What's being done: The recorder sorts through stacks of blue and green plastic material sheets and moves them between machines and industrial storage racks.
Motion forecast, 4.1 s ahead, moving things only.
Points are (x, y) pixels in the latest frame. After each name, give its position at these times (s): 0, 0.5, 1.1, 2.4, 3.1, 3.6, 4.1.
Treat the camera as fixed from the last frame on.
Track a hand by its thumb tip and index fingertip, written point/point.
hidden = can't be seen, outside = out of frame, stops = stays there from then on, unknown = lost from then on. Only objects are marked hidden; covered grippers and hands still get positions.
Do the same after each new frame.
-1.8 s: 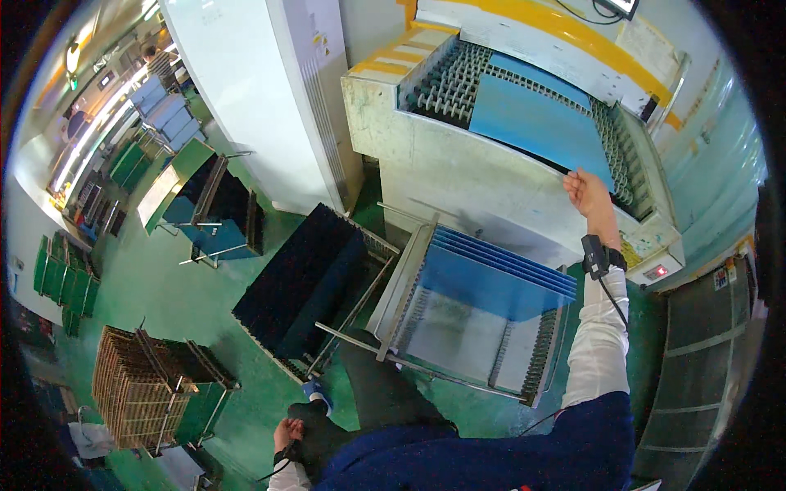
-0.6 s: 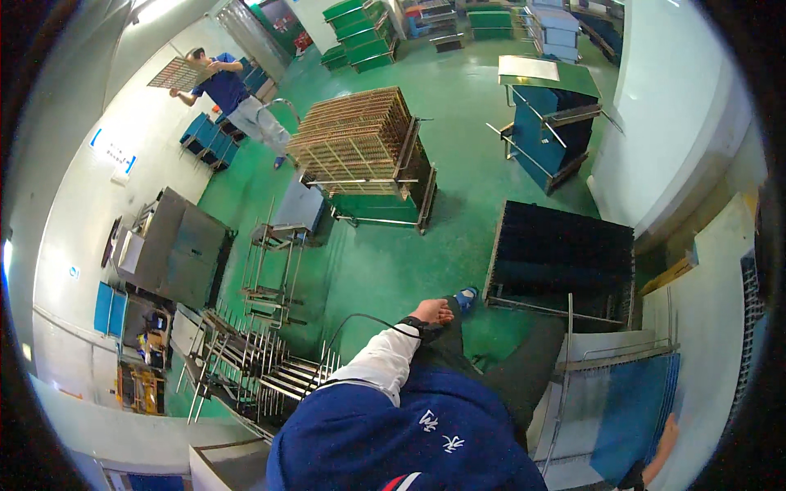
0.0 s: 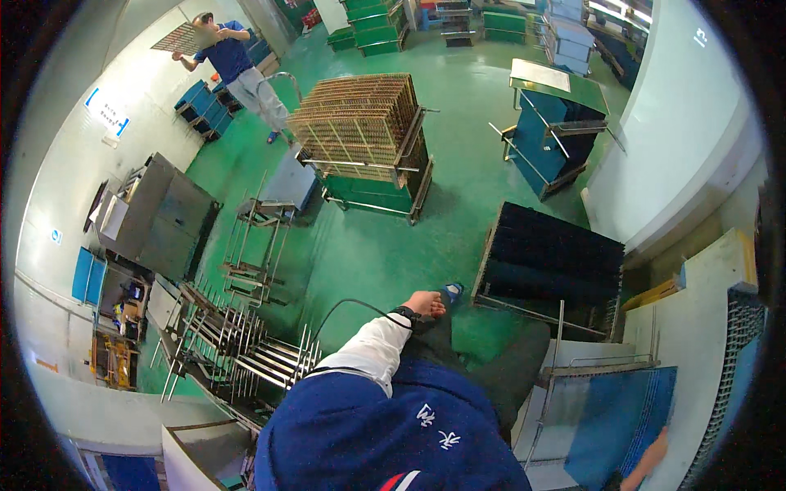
blue plastic sheet: (620, 423) (657, 422) (705, 414) (716, 400) stops
left hand: (439, 293)/(440, 300) (437, 294)/(437, 301) (426, 286)/(424, 294) (432, 293)/(437, 300) stops

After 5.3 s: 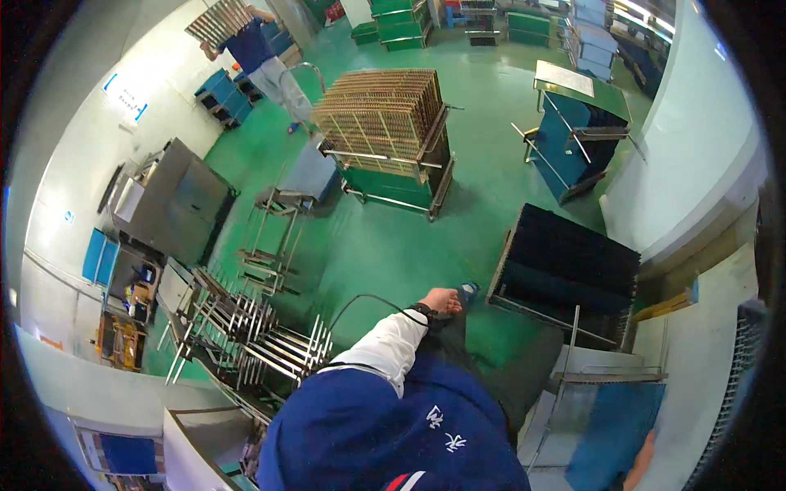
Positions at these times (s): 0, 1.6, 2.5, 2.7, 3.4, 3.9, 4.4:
left hand: (459, 290)/(460, 298) (462, 291)/(462, 297) (443, 286)/(446, 293) (452, 278)/(451, 285) (447, 281)/(446, 287) (450, 289)/(452, 295) (454, 290)/(454, 295)

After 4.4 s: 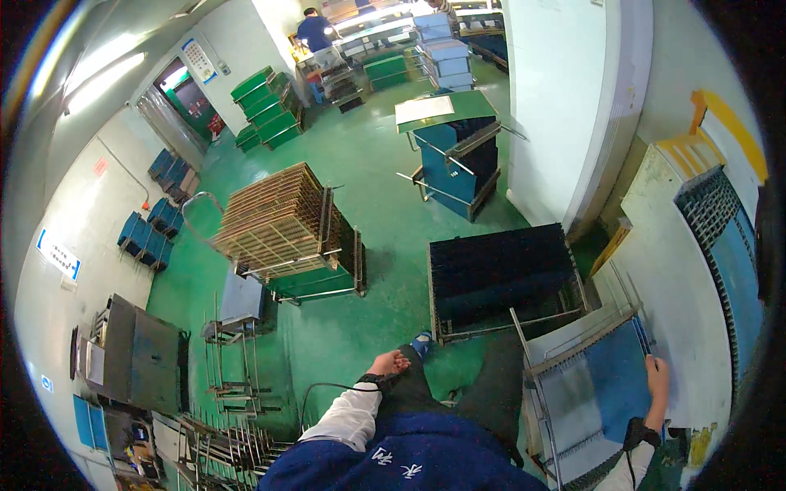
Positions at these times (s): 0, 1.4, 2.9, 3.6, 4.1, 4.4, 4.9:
blue plastic sheet: (618, 378) (618, 380) (624, 380) (743, 320) (730, 319) (737, 309) (738, 290)
right hand: (649, 357)/(651, 368) (640, 371)/(651, 369) (672, 358)/(679, 366) unknown

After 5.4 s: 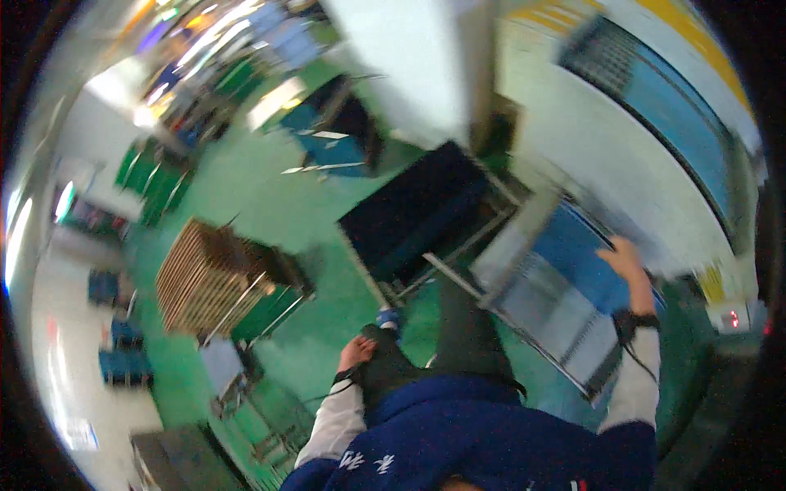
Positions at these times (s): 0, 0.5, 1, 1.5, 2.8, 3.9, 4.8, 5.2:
blue plastic sheet: (587, 258) (584, 263) (581, 265) (643, 221) (676, 165) (680, 150) (698, 113) (698, 113)
blue plastic sheet: hidden hidden hidden (586, 270) (586, 270) (586, 270) (577, 259) (607, 248)
right hand: (598, 253)/(604, 245) (607, 250)/(614, 242) (609, 242)/(617, 242) (682, 191)/(689, 178) (681, 219)/(677, 221) (689, 189)/(682, 190) (602, 259)/(608, 250) (632, 248)/(639, 241)

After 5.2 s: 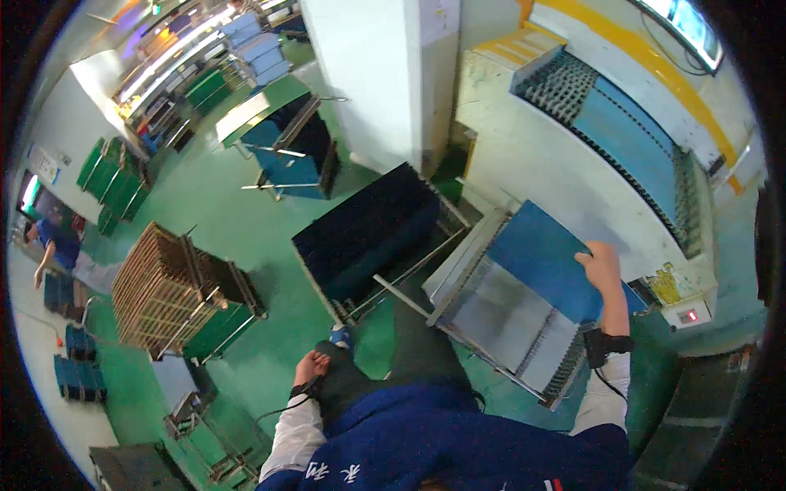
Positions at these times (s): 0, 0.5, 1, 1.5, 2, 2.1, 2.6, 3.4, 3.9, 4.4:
blue plastic sheet: (559, 261) (611, 222) (619, 224) (616, 205) (627, 192) (628, 191) (632, 184) (636, 172) (632, 169) (619, 148)
left hand: (315, 348)/(319, 355) (312, 348)/(318, 351) (310, 347)/(314, 352) (309, 348)/(311, 354) (309, 349)/(312, 355) (308, 349)/(312, 355) (307, 347)/(314, 351) (368, 322)/(371, 327) (456, 352)/(445, 354) (473, 364)/(459, 361)
right hand: (583, 259)/(589, 252) (653, 252)/(650, 248) (634, 278)/(634, 273) (616, 255)/(612, 253) (626, 237)/(621, 234) (627, 235)/(621, 233) (627, 224)/(621, 226) (629, 207)/(624, 208) (632, 198)/(626, 199) (548, 219)/(555, 231)

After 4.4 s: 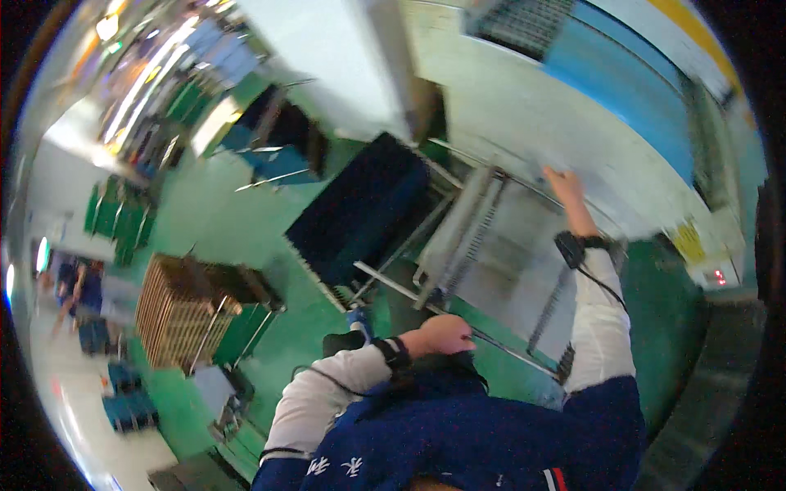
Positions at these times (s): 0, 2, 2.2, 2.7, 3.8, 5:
slotted metal rack: (510, 268) (498, 281) (468, 256) (225, 331) (183, 477) (198, 462)
left hand: (472, 346)/(458, 342) (454, 236)/(453, 242) (411, 219)/(418, 228) (215, 363)/(231, 369) outside (235, 487)/(238, 483)
right hand: (544, 169)/(555, 181) (578, 217)/(579, 211) (549, 207)/(548, 200) (356, 192)/(356, 189) (157, 416)/(160, 414) (182, 431)/(182, 425)

